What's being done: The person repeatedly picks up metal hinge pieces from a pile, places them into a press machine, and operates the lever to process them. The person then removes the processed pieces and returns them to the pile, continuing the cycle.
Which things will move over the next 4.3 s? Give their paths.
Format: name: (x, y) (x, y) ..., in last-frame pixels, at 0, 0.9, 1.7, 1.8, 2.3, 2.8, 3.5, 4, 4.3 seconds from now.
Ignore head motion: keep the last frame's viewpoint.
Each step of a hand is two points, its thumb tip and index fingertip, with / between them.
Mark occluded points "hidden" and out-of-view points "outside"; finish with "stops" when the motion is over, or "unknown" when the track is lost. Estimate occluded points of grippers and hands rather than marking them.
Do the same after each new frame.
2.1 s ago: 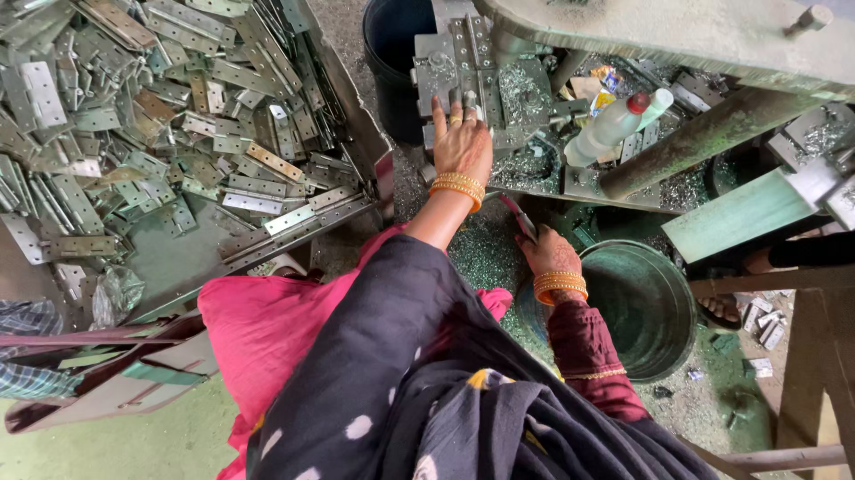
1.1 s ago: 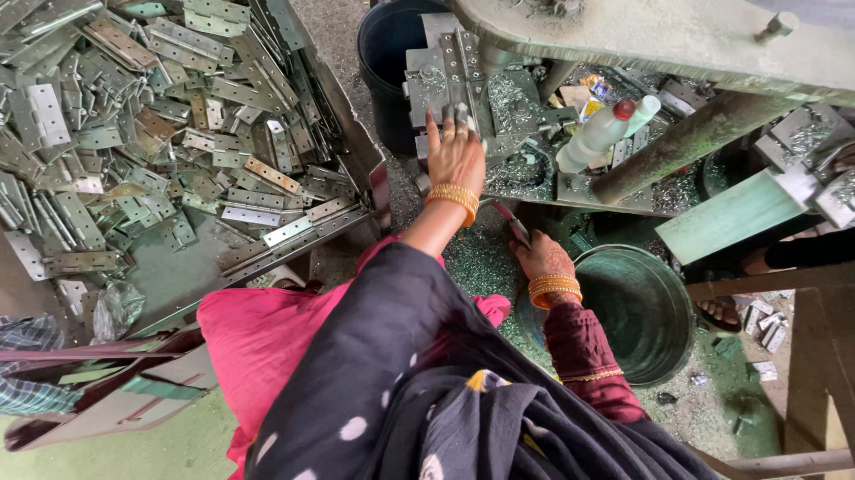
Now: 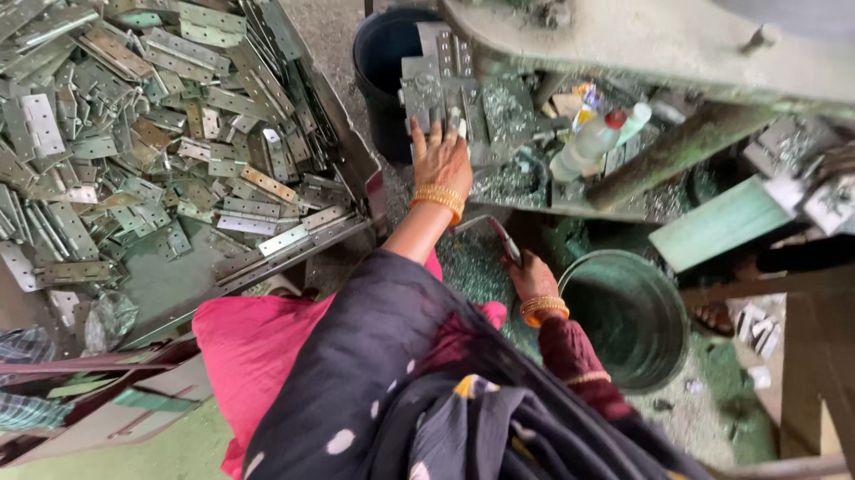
red-handled press lever: (506, 241) (517, 240) (511, 223) (511, 223) (516, 221) (513, 244) (515, 231) (515, 233) (510, 246)
steel hinge with holes: (456, 73) (464, 58) (461, 43) (461, 43) (461, 43) (461, 43) (461, 43) (461, 43) hidden
steel hinge with holes: hidden hidden (481, 131) (478, 145) (478, 149) (473, 130) (472, 107) (465, 95) (459, 88)
left hand: (466, 148)/(464, 138) (467, 116)/(463, 105) (482, 144)/(476, 148) (475, 158)/(471, 152) (489, 175)/(471, 154) (479, 156)/(467, 144) (476, 140)/(467, 129) (470, 136)/(463, 128) (472, 124)/(463, 112)
right hand: (509, 256)/(525, 258) (511, 253)/(528, 253) (518, 237)/(533, 221) (519, 239)/(536, 222) (512, 234)/(533, 219) (511, 261)/(525, 259) (515, 250)/(534, 250) (515, 252)/(535, 250) (510, 258)/(525, 257)

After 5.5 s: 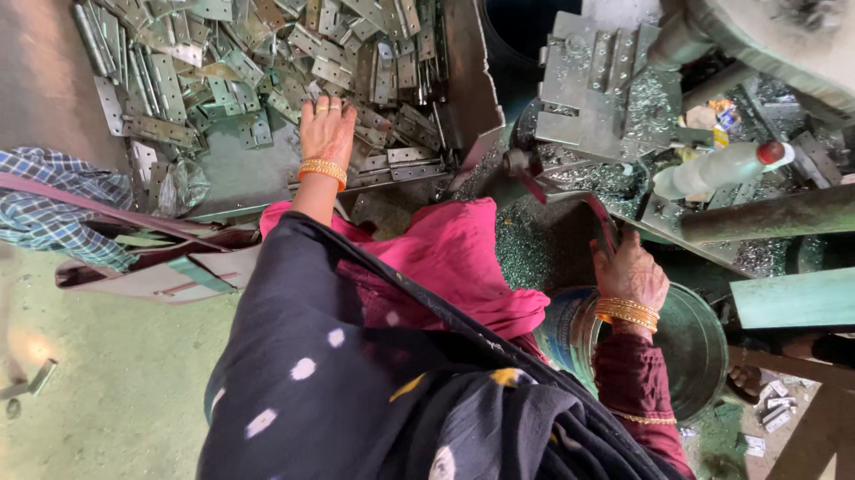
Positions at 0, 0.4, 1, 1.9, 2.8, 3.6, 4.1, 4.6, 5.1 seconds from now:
red-handled press lever: (604, 223) (603, 223) (612, 233) (601, 233) (596, 228) (593, 241) (600, 224) (597, 227) (603, 240)
steel hinge with holes: hidden hidden (469, 81) (619, 53) (614, 57) (622, 38) (616, 36) (614, 36) (623, 31)
left hand: (346, 119)/(345, 111) (360, 127)/(358, 122) (457, 89)/(459, 71) (613, 132)/(594, 114) (598, 133)/(587, 115) (599, 111)/(589, 99) (594, 109)/(585, 100) (595, 109)/(585, 95) (597, 125)/(587, 110)
right hand: (594, 246)/(626, 237) (593, 248)/(625, 242) (598, 252)/(632, 250) (586, 251)/(609, 250) (588, 254)/(604, 259) (582, 258)/(597, 261) (593, 248)/(612, 250) (590, 250)/(610, 255) (601, 254)/(621, 253)

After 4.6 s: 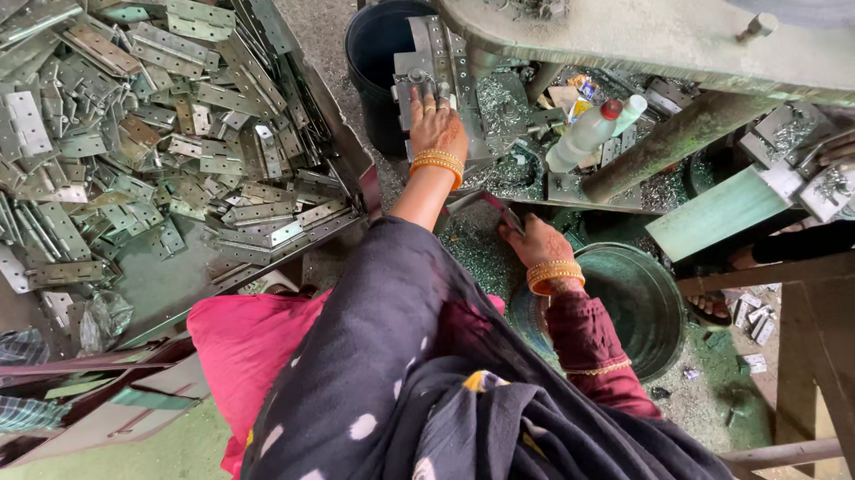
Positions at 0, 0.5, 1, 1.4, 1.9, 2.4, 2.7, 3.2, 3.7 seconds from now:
red-handled press lever: (506, 215) (514, 224) (513, 209) (511, 210) (510, 212) (510, 232) (508, 215) stops
steel hinge with holes: (448, 57) (451, 52) (448, 25) stops
steel hinge with holes: hidden hidden (486, 105) (467, 143) (467, 120) (462, 105) (463, 109) (455, 90) (454, 79)
left hand: (458, 119)/(448, 110) (464, 131)/(454, 121) (489, 112)/(486, 108) (466, 163)/(459, 140) (478, 129)/(465, 100) (475, 129)/(456, 103) (479, 143)/(460, 125) (460, 121)/(451, 107) (468, 119)/(454, 102)
right hand: (507, 236)/(528, 235) (516, 237)/(534, 230) (510, 227)/(529, 212) (508, 223)/(530, 210) (510, 230)/(530, 216) (509, 244)/(518, 239) (513, 237)/(530, 236) stops

